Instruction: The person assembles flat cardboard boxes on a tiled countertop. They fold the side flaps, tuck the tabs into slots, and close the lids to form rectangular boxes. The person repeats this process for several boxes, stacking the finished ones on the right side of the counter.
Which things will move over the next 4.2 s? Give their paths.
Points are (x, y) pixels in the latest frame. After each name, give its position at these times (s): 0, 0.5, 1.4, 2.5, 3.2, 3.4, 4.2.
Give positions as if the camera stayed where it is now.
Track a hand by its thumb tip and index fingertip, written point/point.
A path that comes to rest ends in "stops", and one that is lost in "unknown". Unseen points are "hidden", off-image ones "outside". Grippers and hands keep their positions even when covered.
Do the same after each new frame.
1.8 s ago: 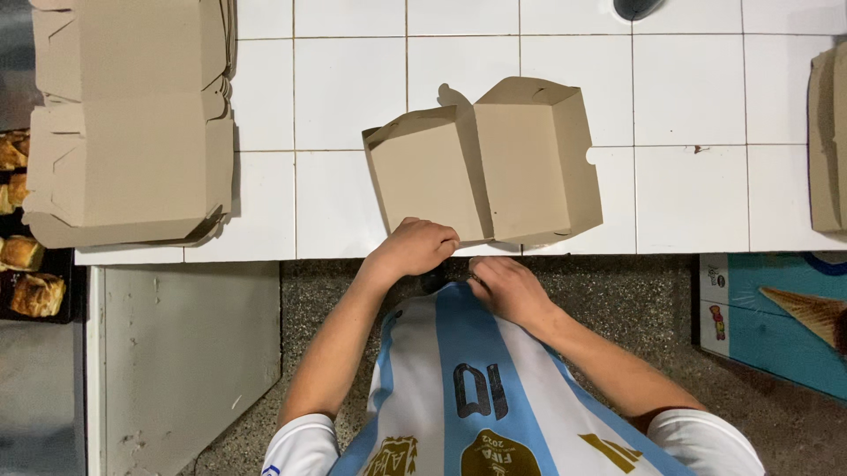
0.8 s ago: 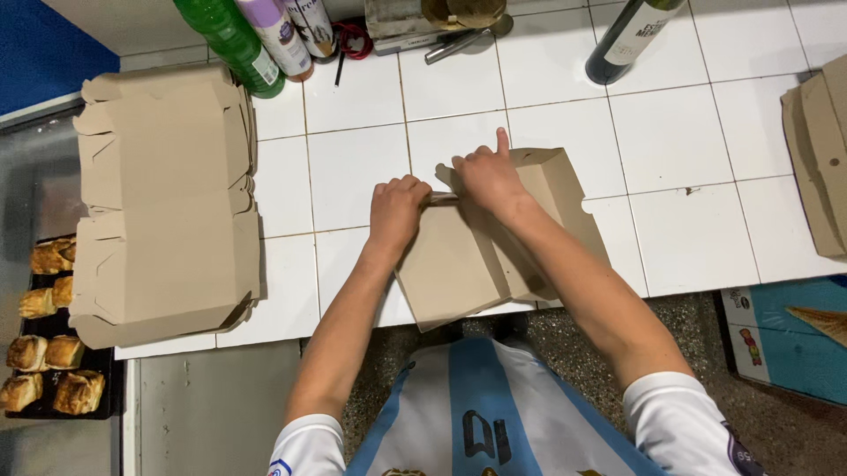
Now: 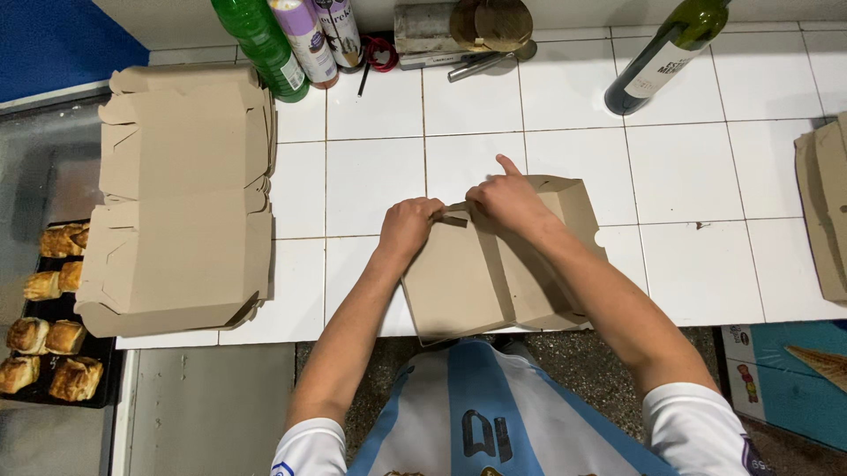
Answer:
brown cardboard box with hinged lid: (500, 259) (494, 259) (494, 261) (501, 257) (520, 256) (532, 257) (548, 258)
left hand: (428, 213)/(443, 215) (440, 214)/(444, 210) (440, 209)/(443, 209) (399, 279)/(390, 272) (429, 289)/(413, 277) (439, 290)/(425, 277) (471, 243)/(465, 196)
right hand: (479, 203)/(473, 202) (468, 204)/(460, 212) (462, 206)/(458, 194) (628, 268)/(627, 276) (624, 278)/(642, 261) (622, 292)/(656, 259) (606, 288)/(653, 268)

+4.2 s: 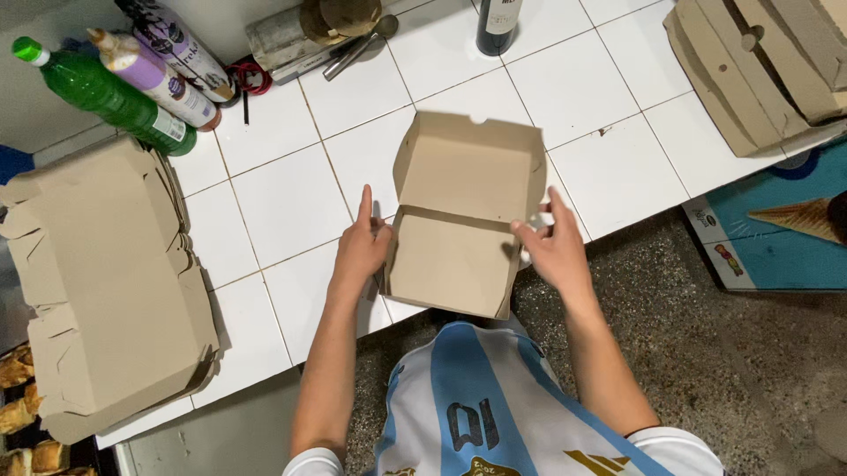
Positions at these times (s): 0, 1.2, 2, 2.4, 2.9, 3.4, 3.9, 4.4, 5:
brown cardboard box with hinged lid: (461, 217) (446, 225) (438, 233) (440, 236) (436, 239) (432, 237) (423, 244) stops
left hand: (386, 229)/(366, 187) (512, 226)/(511, 226) (503, 235)/(498, 233) (506, 240)/(498, 235) (499, 231)/(494, 231) (497, 232)/(488, 232) (490, 214)/(484, 211) (485, 214)/(487, 215) (493, 230)/(491, 234)
right hand: (516, 225)/(556, 190) (522, 252)/(525, 234) (523, 263)/(518, 233) (525, 262)/(512, 246) (523, 264)/(508, 243) (517, 262)/(505, 243) (529, 266)/(517, 237) (527, 266)/(509, 248) (522, 263)/(515, 253)

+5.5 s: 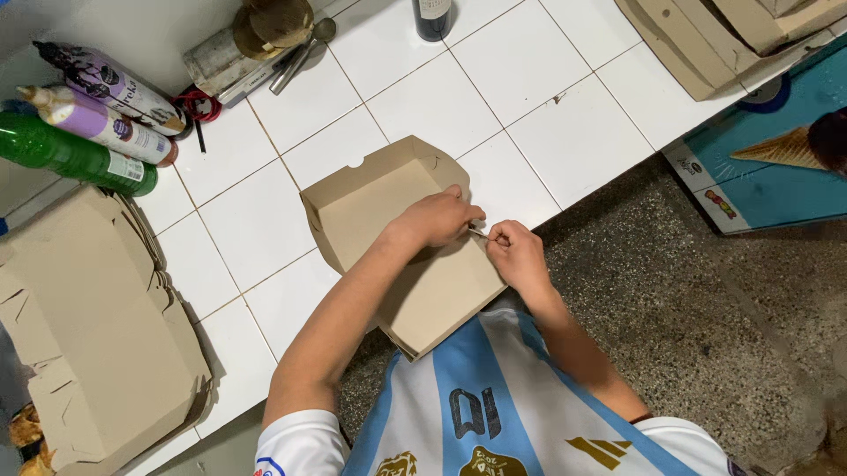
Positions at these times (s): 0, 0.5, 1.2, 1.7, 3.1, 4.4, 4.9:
brown cardboard box with hinged lid: (402, 246) (402, 235) (400, 232) (397, 225) (418, 255) (421, 258) (426, 249)
left hand: (463, 225)/(475, 225) (460, 221)/(467, 216) (270, 236)/(248, 224) (316, 241)/(291, 209) (335, 298)/(334, 276) (350, 295)/(339, 271) (355, 291)/(349, 270)
right hand: (492, 243)/(493, 238) (487, 243)/(486, 238) (474, 149)/(462, 156) (473, 185)/(459, 132) (484, 255)/(483, 221) (469, 276)/(491, 215) (488, 258)/(486, 225)

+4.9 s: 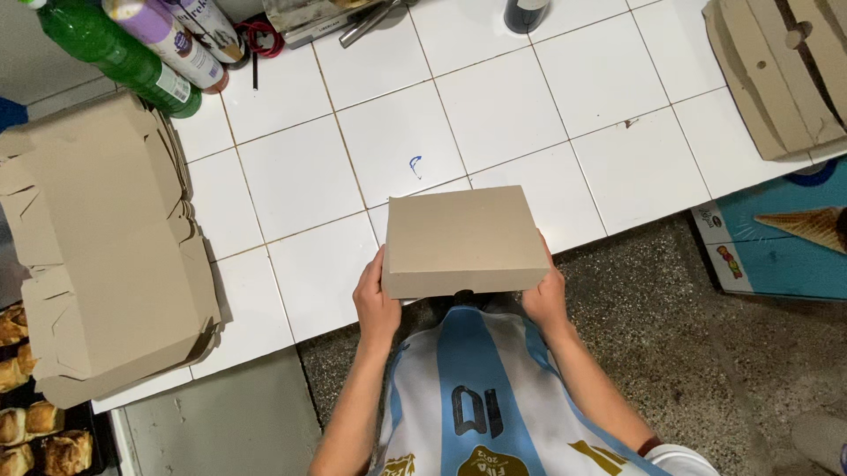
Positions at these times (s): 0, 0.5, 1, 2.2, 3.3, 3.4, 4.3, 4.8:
brown cardboard box with hinged lid: (463, 241) (467, 238) (471, 237) (470, 224) (461, 233) (460, 234) (623, 122) (680, 77)
left hand: (386, 266)/(384, 244) (405, 252)/(387, 229) (401, 248)/(388, 229) (388, 233)/(391, 218) (374, 244)/(381, 238) (403, 252)/(388, 242) (579, 168)/(549, 146) (656, 113)/(622, 98)
right hand: (526, 264)/(531, 232) (530, 261)/(533, 226) (534, 258)/(540, 222) (522, 243)/(537, 211) (548, 231)/(539, 224) (521, 250)/(530, 235) (696, 151)/(704, 137) (740, 119)/(762, 97)

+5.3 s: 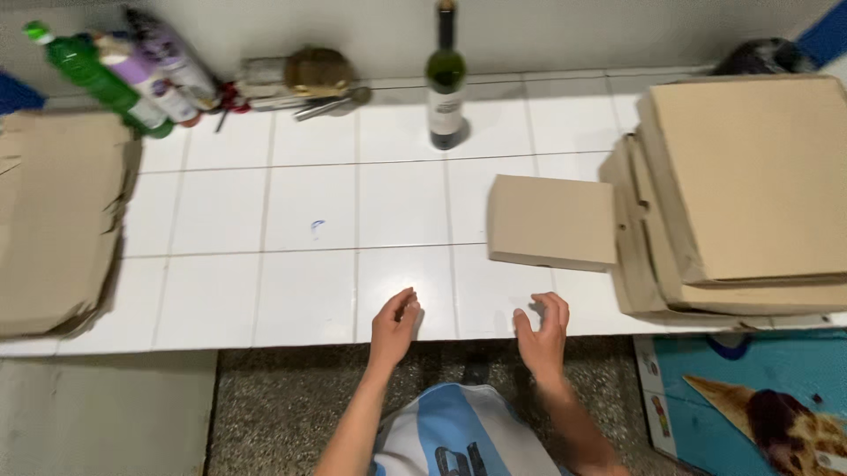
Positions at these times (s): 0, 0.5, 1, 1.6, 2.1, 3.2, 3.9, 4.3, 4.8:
flat brown cardboard box blank: (53, 218) (53, 218) (53, 218) (53, 218) (47, 229) (133, 280) (297, 278) (306, 257) (306, 257)
left hand: (417, 303)/(412, 289) (213, 435)/(227, 423) (50, 431)/(59, 418) outside outside (7, 319)/(29, 306) (198, 323)/(213, 302) (198, 299)/(207, 278) (255, 401)/(268, 364)
right hand: (516, 313)/(530, 298) (290, 365)/(305, 377) (142, 334)/(130, 322) (93, 274)/(128, 257) (93, 268)/(98, 264) (191, 324)/(220, 291) (362, 345)/(368, 325) (383, 353)/(397, 308) (363, 357)/(361, 325)

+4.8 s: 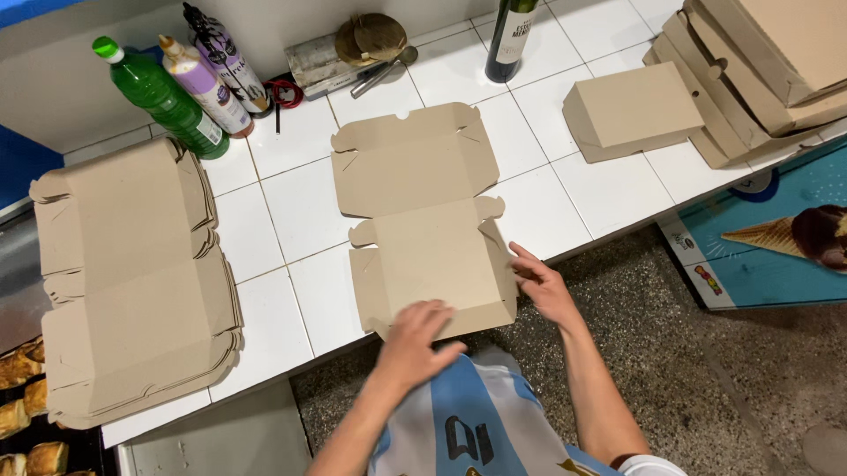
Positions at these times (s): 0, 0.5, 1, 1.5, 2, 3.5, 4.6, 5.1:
flat brown cardboard box blank: (422, 216) (416, 214) (406, 201) (401, 197) (400, 191) stops
left hand: (464, 347)/(457, 312) (496, 338)/(492, 304) (506, 313)/(498, 286) (478, 288)/(481, 274) (477, 270)/(462, 246) (467, 264)/(464, 263) (464, 283)/(451, 279) (471, 285)/(463, 274)
right hand: (521, 284)/(508, 256) (485, 272)/(478, 266) (481, 266)/(479, 256) (482, 248)/(475, 241) (477, 245)/(472, 242) (467, 257)/(467, 245) (473, 263)/(464, 244) (479, 264)/(467, 227)

